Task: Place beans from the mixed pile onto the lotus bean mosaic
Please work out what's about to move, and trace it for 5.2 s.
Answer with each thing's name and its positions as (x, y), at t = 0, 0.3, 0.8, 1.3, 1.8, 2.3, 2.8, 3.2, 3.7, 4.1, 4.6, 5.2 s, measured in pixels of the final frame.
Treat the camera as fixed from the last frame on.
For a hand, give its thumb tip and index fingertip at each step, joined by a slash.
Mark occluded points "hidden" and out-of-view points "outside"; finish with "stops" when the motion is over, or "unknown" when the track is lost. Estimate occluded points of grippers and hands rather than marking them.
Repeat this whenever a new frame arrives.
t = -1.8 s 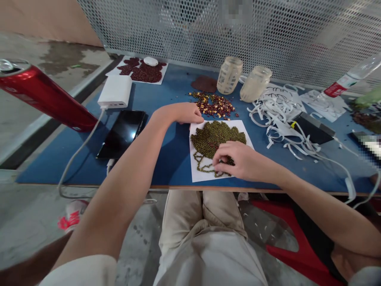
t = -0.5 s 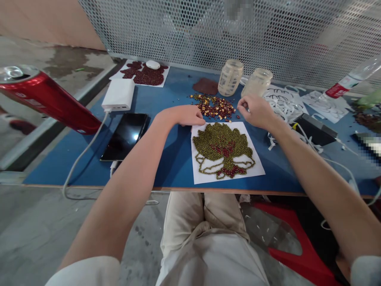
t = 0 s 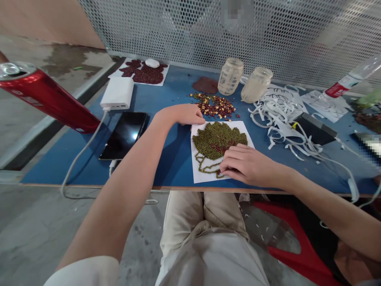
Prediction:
small red bean: hidden hidden hidden hidden (230, 115) (229, 116) (223, 170) (223, 173) (222, 173) hidden hidden hidden
right hand: (222, 170)/(223, 174) (221, 170)/(224, 174) (219, 167)/(226, 167) (241, 110)/(241, 111) (231, 115)/(231, 116) (231, 117)/(231, 118) (226, 169)/(227, 174) (224, 170)/(224, 175) (220, 173)/(225, 173) (221, 170)/(226, 170) (222, 173)/(226, 171) (236, 109)/(236, 110)

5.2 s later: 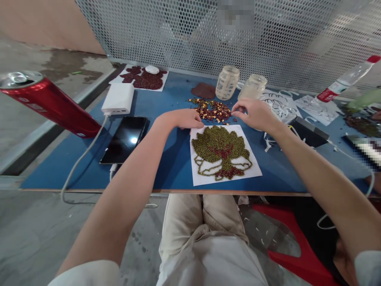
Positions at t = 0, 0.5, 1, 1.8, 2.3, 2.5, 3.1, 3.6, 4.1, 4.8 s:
small red bean: hidden (227, 116) (217, 176) (217, 174) hidden hidden hidden hidden hidden hidden
small red bean: hidden hidden hidden hidden hidden (230, 119) (226, 142) (221, 175) (220, 174) hidden
right hand: (233, 113)/(233, 114) (228, 115)/(228, 118) (218, 175)/(221, 179) (220, 175)/(222, 173) (236, 113)/(235, 114) (231, 119)/(231, 120) (228, 144)/(230, 147) (223, 175)/(226, 179) (219, 175)/(224, 175) (217, 175)/(223, 172)

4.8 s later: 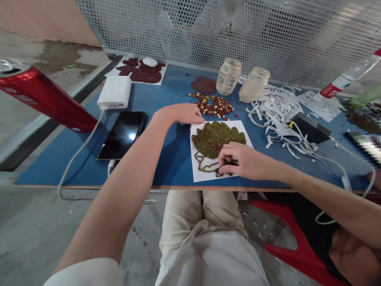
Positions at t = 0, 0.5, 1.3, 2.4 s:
right hand: (218, 171)/(224, 169) (219, 177)/(215, 171) (216, 166)/(224, 160) (217, 168)/(220, 172)

